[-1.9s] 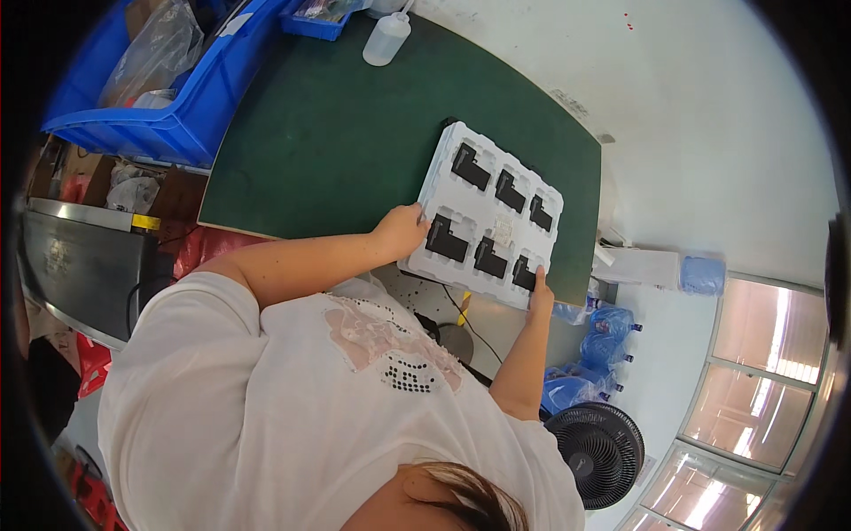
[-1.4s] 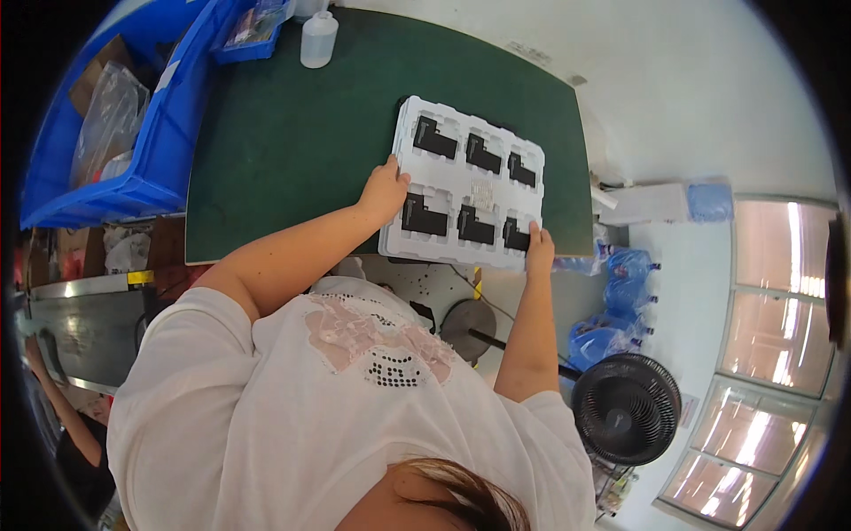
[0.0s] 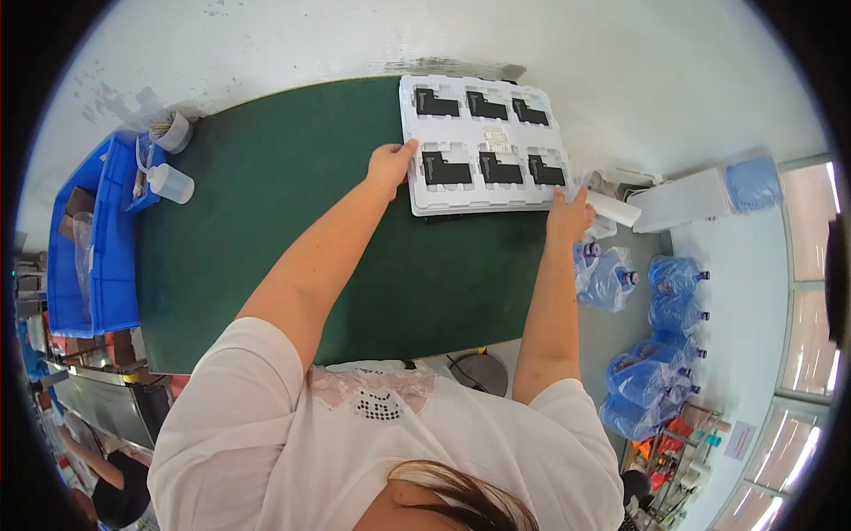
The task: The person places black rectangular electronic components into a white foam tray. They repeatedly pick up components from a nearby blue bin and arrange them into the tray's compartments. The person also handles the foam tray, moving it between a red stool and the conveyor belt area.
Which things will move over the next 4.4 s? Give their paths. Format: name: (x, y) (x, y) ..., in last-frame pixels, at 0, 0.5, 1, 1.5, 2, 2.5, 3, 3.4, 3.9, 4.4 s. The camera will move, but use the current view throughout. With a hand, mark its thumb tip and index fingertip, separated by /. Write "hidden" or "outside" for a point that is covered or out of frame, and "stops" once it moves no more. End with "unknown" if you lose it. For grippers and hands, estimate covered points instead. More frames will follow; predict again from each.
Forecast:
stack of white trays filled with black components: (484, 143) (467, 141) stops
white tray with two black components: hidden hidden hidden hidden hidden hidden hidden hidden (67, 398) (68, 362)
left hand: (414, 143)/(411, 152) (307, 307)/(288, 278) (290, 354)/(285, 331) (274, 518)/(277, 512) (285, 527)/(293, 528) (222, 513)/(223, 511) (187, 479)/(190, 476) (193, 497)/(193, 493) (226, 514)/(227, 512) (197, 499)/(196, 496)
right hand: (559, 187)/(589, 186) (426, 129)/(431, 113) (285, 307)/(280, 285) (250, 360)/(241, 329) (259, 337)/(259, 312) (201, 347)/(210, 332) (107, 470)/(112, 463) (108, 492)/(104, 481) (87, 364)/(86, 348) (94, 332)/(100, 320)

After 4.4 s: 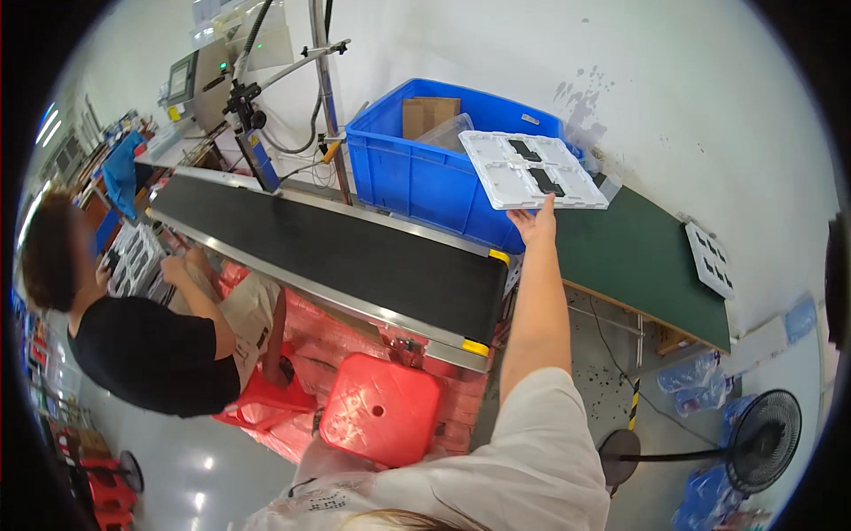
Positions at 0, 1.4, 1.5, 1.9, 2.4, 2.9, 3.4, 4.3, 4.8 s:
red plastic stool: (379, 410) (367, 431) (367, 430) (383, 416) (389, 406) (384, 413) stops
stack of black components: hidden hidden hidden hidden hidden hidden hidden (367, 245) (436, 236)
left hand: (287, 470)/(284, 466) (370, 409)/(376, 384) (369, 411)/(376, 386) (383, 404)/(387, 378) (348, 443)/(351, 434) (325, 448)/(318, 449) (330, 490)/(320, 480) (406, 390)/(396, 396) (408, 389)/(403, 394)
right hand: (548, 194)/(529, 197) (336, 524)/(337, 519) (339, 514)/(341, 509) (365, 496)/(367, 492) (417, 478)/(421, 471) (408, 496)/(402, 501) (394, 487)/(400, 491) (402, 271)/(408, 243) (455, 246)/(457, 218)

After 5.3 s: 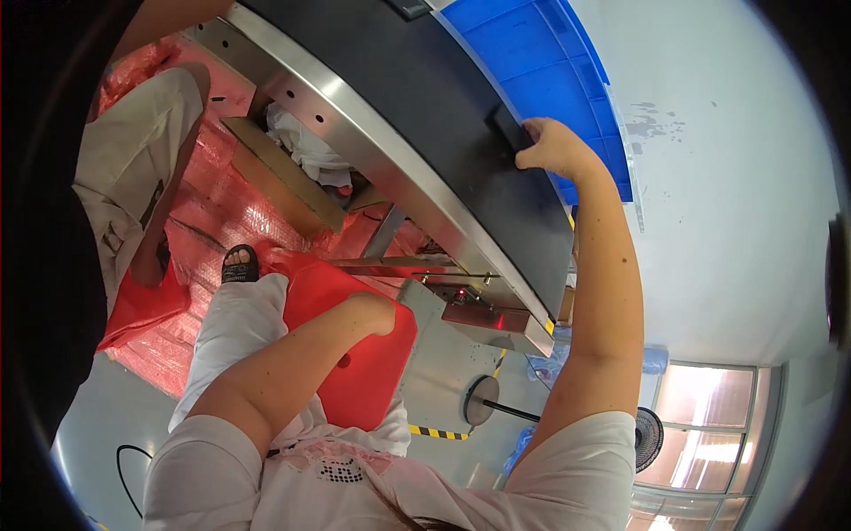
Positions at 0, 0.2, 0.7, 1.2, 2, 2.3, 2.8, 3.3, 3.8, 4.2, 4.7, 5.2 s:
stack of black components: (511, 131) (527, 138) (482, 62) (509, 108) (506, 89) (482, 42) (483, 55) (454, 34) (537, 197) (592, 255) (582, 240) (592, 247)
left hand: (374, 325)/(363, 330) (379, 323)/(370, 325) (384, 326)/(375, 325) (386, 327)/(376, 324) (388, 326)/(378, 323) (383, 328)/(375, 326) (383, 331)/(377, 331) (379, 322)/(372, 319) (364, 313)/(359, 308) (365, 330)/(345, 322) (368, 309)/(346, 322) (367, 309)/(357, 302)
right hand: (525, 159)/(526, 129) (535, 166)/(547, 135) (493, 91)/(509, 66) (518, 135)/(534, 106) (508, 114)/(525, 88) (485, 66)/(503, 40) (482, 80)/(505, 45) (453, 59)/(469, 37) (534, 222)/(564, 192) (587, 263)/(603, 270) (587, 236)/(607, 249) (540, 335)/(508, 323)

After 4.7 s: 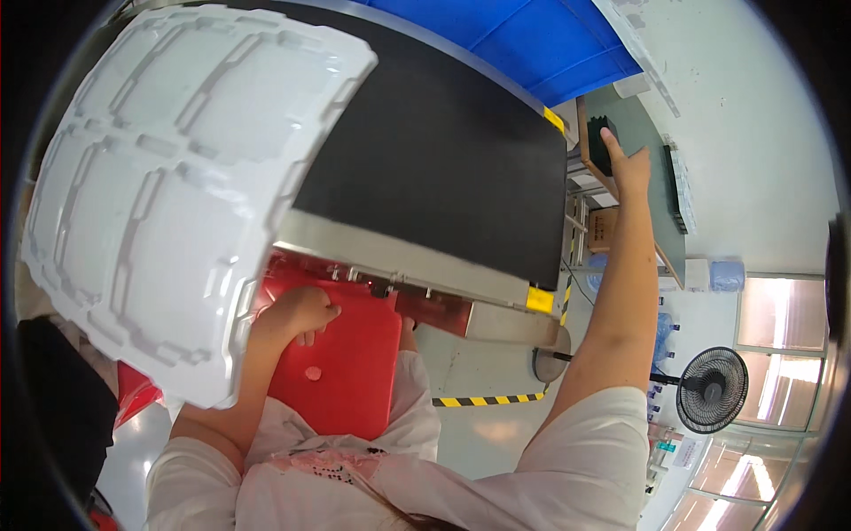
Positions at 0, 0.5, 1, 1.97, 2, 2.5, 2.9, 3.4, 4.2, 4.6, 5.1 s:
white six-compartment tray: (179, 179) (179, 179) (353, 199) (322, 356) (321, 354) (328, 358) stops
black rectangular component: hidden hidden hidden (231, 24) (231, 24) (364, 29) (484, 139) (331, 321) (333, 332) stops
black rectangular component: hidden hidden hidden hidden hidden hidden hidden (264, 304) (284, 312) (280, 310) (273, 321)
black rectangular component: hidden hidden hidden hidden hidden hidden hidden hidden hidden (388, 63) (501, 146)
left hand: (337, 309)/(318, 330) (341, 307)/(334, 300) (189, 343)/(220, 338) (250, 340)/(234, 319) (245, 344)/(230, 321) unknown
right hand: (604, 136)/(638, 148) (488, 337)/(457, 311) (471, 418)/(471, 369) (374, 400)/(387, 377) (363, 398)/(369, 372) (374, 30)/(393, 5) (484, 116)/(514, 109) (343, 332)/(356, 327) (344, 354)/(339, 335) (449, 18)/(482, 5) (496, 162)/(530, 152)

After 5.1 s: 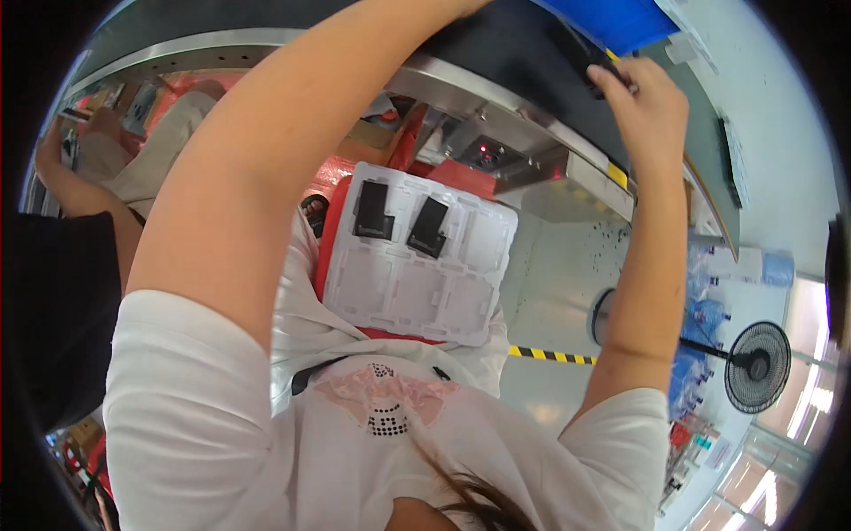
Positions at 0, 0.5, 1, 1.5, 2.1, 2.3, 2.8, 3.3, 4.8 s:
black rectangular component: (428, 226) (428, 226) (428, 226) (428, 226) (428, 226) (428, 226) (428, 226) (428, 226) (443, 217)
black rectangular component: (594, 69) (486, 235) (485, 237) (484, 244) stops
black rectangular component: hidden (517, 83) (376, 274) (367, 273) stops
black rectangular component: hidden hidden hidden (549, 24) (646, 105) (558, 257) (458, 296) (463, 305) (463, 305)
black rectangular component: hidden hidden hidden hidden hidden hidden (426, 297) (416, 281) (418, 279)
white six-compartment tray: hidden hidden (185, 39) (185, 39) (185, 39) (185, 39) (185, 39) (185, 39) (642, 183)
left hand: outside (519, 99)/(517, 22) (362, 294)/(383, 247) (363, 296)/(368, 253) (537, 8)/outside (555, 29)/outside (415, 317)/(442, 260) (404, 303)/(419, 276) (437, 231)/(444, 219)
right hand: (593, 75)/(613, 75) (492, 249)/(498, 263) (490, 253)/(502, 261) (596, 59)/(608, 55) (655, 92)/(665, 102) (572, 285)/(583, 292) (462, 313)/(475, 320) (479, 267)/(481, 244) (657, 322)/(679, 292)

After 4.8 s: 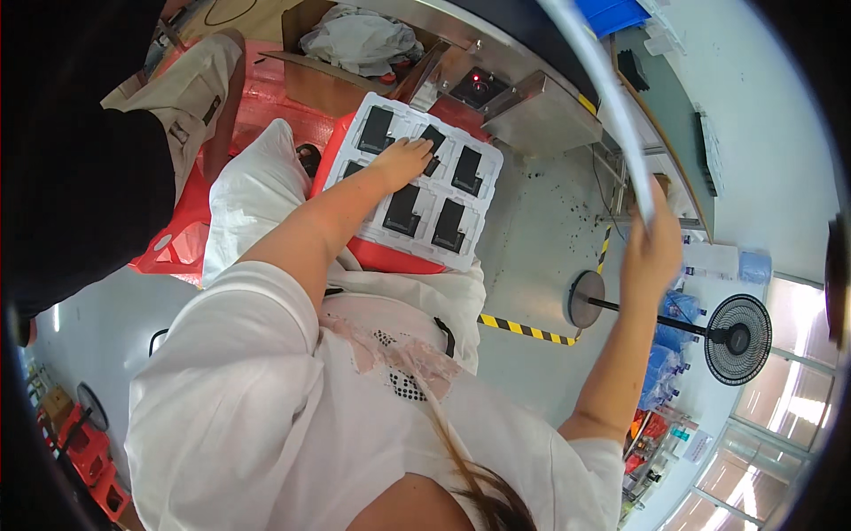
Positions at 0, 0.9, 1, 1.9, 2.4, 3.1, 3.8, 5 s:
white six-compartment tray: (605, 93) (528, 249) (444, 199) (414, 187) stops
black rectangular component: hidden hidden hidden hidden hidden outside (437, 164) (428, 202)
black rectangular component: hidden hidden hidden hidden hidden outside (436, 159) (426, 154)
black rectangular component: hidden hidden hidden hidden hidden outside (433, 163) (472, 172)
left hand: (423, 165)/(429, 155) (405, 132)/(403, 129) (336, 103)/(343, 113) (411, 98)/(419, 87) (277, 153)/(268, 129) (326, 90)/(327, 64) outside (374, 157)/(379, 132)
right hand: (638, 216)/(652, 181) (574, 356)/(577, 327) (514, 308)/(505, 283) (592, 17)/(593, 18) outside outside (440, 190)/(448, 187) (415, 219)/(444, 223)

